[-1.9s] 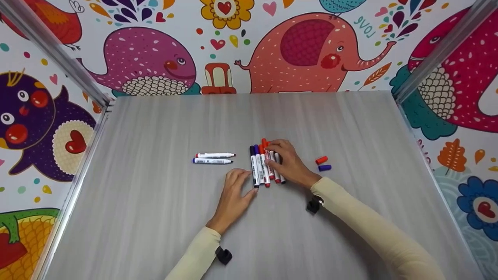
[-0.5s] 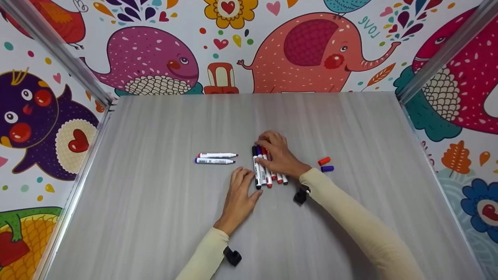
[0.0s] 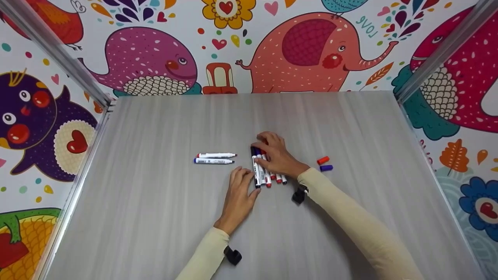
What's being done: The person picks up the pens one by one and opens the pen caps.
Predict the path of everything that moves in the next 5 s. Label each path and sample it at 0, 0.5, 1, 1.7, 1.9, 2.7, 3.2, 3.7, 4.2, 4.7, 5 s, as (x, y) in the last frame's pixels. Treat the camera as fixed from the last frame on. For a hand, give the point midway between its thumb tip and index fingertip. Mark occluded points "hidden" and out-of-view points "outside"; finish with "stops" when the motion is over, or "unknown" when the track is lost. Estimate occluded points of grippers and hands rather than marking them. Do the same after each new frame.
white marker with black end: (256, 170) (256, 171) (260, 172) (269, 184) (270, 188) (265, 191) (262, 189) (264, 184) (263, 180) (263, 179) (266, 178)
black marker cap: (254, 151) (253, 152) (258, 150) (269, 160) (271, 163) (275, 167) (278, 167) (282, 168) (283, 173) stops
left hand: (257, 185) (258, 185) (259, 184) (268, 190) (270, 193) (271, 189) (271, 186) (274, 184) (274, 183) stops
right hand: (252, 156) (252, 156) (258, 153) (266, 163) (268, 166) (271, 169) (273, 171) (275, 173) (274, 181) stops

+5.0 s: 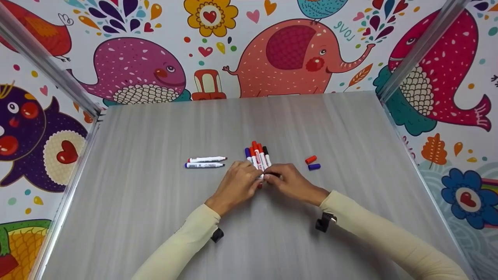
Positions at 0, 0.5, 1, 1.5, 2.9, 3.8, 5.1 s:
white marker with black end: (255, 178) (257, 178) (256, 178) (255, 179) (224, 182) (212, 179) (208, 174)
black marker cap: (272, 174) (270, 175) (270, 176) (272, 175) (291, 172) (307, 173) (317, 169)
left hand: (264, 180) (262, 181) (261, 184) (260, 182) (228, 186) (215, 182) (212, 178)
right hand: (261, 182) (263, 183) (264, 184) (269, 179) (289, 179) (304, 178) (315, 174)

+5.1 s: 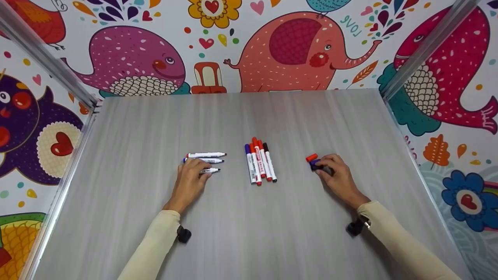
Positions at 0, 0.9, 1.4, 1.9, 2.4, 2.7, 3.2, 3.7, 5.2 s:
left hand: (211, 174) (213, 172) (214, 172) (222, 176) (231, 179) (236, 181) (242, 182) (247, 184) (254, 180)
right hand: (316, 173) (318, 170) (318, 168) (311, 164) (295, 162) (284, 162) (269, 161) (258, 159) (246, 155)

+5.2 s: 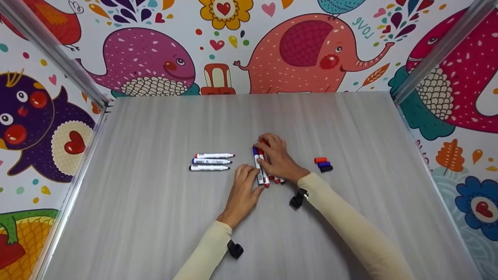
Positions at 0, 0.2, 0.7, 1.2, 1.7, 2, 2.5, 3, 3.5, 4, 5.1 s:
white marker with blue tip: (259, 170) (259, 169) (260, 170) (260, 169) (260, 171) (263, 174) (266, 184) (264, 189) (260, 186) (260, 182) (269, 180)
blue-purple marker cap: (255, 151) (255, 150) (256, 151) (256, 151) (255, 152) (256, 154) (261, 160) (266, 164) (273, 166) (279, 172) (286, 179)
left hand: (262, 182) (262, 182) (262, 181) (262, 181) (261, 178) (261, 178) (267, 187) (269, 188) (270, 184) (272, 185) (278, 184)
right hand: (254, 156) (255, 156) (255, 156) (256, 156) (255, 155) (255, 157) (260, 163) (263, 168) (268, 170) (272, 177) (276, 186)

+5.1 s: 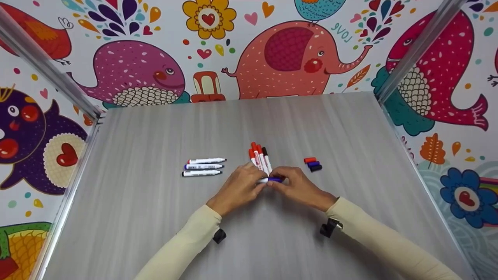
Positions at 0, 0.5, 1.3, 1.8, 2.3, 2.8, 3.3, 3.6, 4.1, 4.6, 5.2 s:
white marker with blue tip: (259, 181) (263, 181) (263, 181) (255, 178) (242, 180) (233, 182) (224, 185) (222, 185) (218, 184) (214, 182) (211, 180)
blue-purple marker cap: (275, 179) (277, 179) (276, 180) (282, 173) (287, 180) (294, 180) (301, 180) (306, 180) (311, 178) (316, 175) (319, 173)
left hand: (268, 185) (269, 185) (267, 188) (260, 184) (246, 185) (235, 187) (226, 189) (224, 189) (219, 188) (216, 185) (214, 184)
right hand: (267, 187) (266, 186) (267, 187) (278, 180) (281, 186) (289, 188) (297, 187) (302, 186) (309, 183) (314, 180) (316, 178)

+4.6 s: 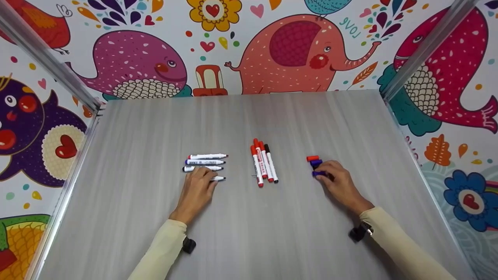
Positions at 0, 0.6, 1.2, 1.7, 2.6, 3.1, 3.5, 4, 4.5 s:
white marker with blue tip: (216, 178) (212, 177) (211, 176) (211, 174) (200, 174) stops
left hand: (217, 181) (214, 181) (214, 179) (215, 178) (226, 185) (236, 185) (242, 186) (248, 187) (252, 186)
right hand: (316, 178) (318, 177) (318, 177) (315, 177) (301, 175) (290, 172) (282, 171) (275, 169) (268, 166)

